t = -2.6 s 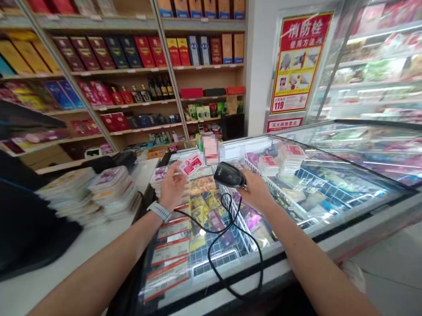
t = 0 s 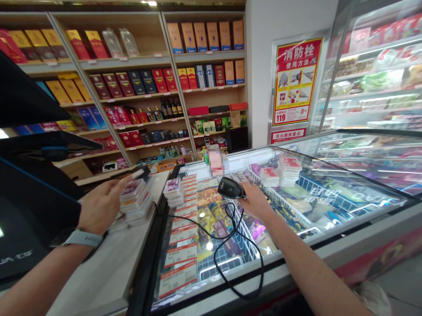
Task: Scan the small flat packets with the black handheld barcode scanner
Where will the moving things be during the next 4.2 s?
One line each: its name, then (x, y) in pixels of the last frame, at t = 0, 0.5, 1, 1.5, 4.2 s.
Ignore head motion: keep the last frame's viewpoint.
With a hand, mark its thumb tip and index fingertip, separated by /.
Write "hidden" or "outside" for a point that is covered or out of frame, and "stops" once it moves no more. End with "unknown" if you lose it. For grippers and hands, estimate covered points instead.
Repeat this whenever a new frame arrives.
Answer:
black handheld barcode scanner: (231, 189) (231, 188) (232, 186) (233, 185) (240, 177)
red and white flat packet: (132, 176) (133, 185) stops
left hand: (118, 193)/(131, 178) (120, 204)/(138, 187) (164, 202)/(175, 189) (208, 201)/(219, 191) unknown
right hand: (241, 197)/(236, 189) (241, 197)/(236, 190) (242, 196)/(237, 188) (242, 194)/(239, 188) (247, 188)/(246, 178)

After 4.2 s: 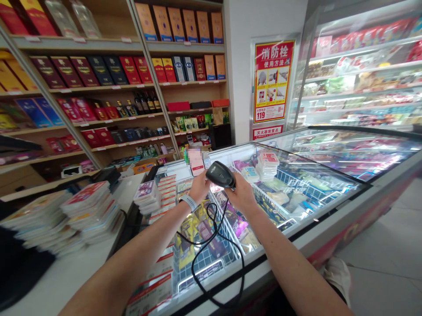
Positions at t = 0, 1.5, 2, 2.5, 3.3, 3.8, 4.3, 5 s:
red and white flat packet: hidden (182, 195) (180, 194) (193, 198) (191, 202) (190, 198) (186, 193) (185, 194)

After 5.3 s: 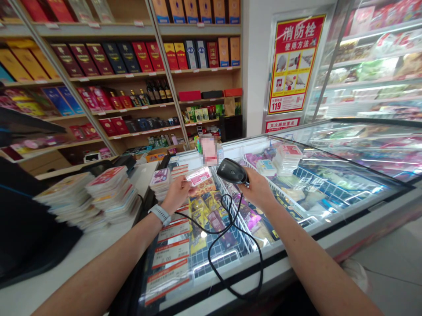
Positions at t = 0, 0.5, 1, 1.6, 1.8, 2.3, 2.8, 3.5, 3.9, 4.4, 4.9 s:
red and white flat packet: (198, 177) (190, 165) (191, 165) (193, 167) (192, 166) (189, 165) stops
left hand: (195, 183)/(192, 182) (184, 174)/(182, 173) (186, 174)/(180, 167) (188, 176)/(184, 163) (187, 175)/(184, 164) (188, 178)/(181, 162) stops
right hand: (241, 182)/(237, 170) (239, 183)/(236, 171) (239, 183)/(235, 172) (239, 183)/(235, 171) (239, 183)/(235, 171) (238, 184)/(235, 174) (239, 183)/(236, 174) (240, 184)/(235, 174) (240, 185)/(236, 178) stops

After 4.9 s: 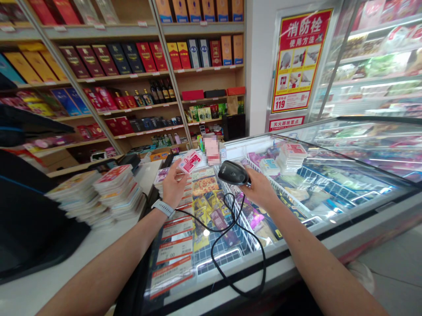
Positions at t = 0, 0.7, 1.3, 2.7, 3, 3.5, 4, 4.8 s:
red and white flat packet: (191, 162) (191, 162) (190, 162) (183, 157) (170, 154) (156, 158) (158, 162) (161, 168)
left hand: (190, 175)/(182, 160) (188, 175)/(181, 160) (188, 175)/(181, 160) (180, 171)/(171, 155) (163, 165)/(156, 153) (150, 166)/(156, 157) unknown

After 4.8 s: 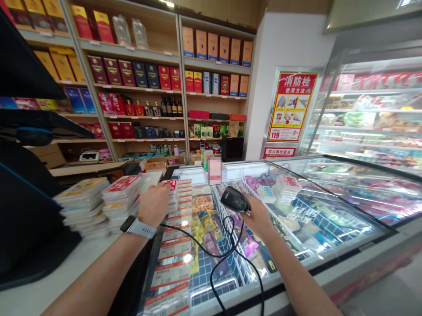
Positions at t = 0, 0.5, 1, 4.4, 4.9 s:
black handheld barcode scanner: (235, 201) (240, 204) (239, 205) (250, 196) (250, 197)
right hand: (243, 210)/(239, 201) (248, 214)/(246, 204) (248, 216)/(244, 204) (255, 208)/(259, 198) (255, 207)/(258, 199)

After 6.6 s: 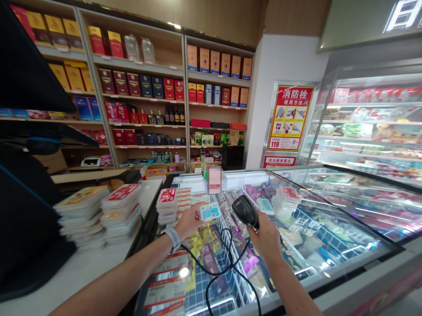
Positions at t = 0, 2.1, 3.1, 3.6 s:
light blue and white flat packet: (210, 212) (206, 211) (205, 202) (199, 192)
left hand: (204, 224)/(205, 204) (197, 219)/(199, 205) (198, 211)/(199, 199) (193, 202)/(190, 189)
right hand: (252, 223)/(252, 214) (246, 218)/(243, 211) (246, 218)/(243, 207) (245, 218)/(242, 207)

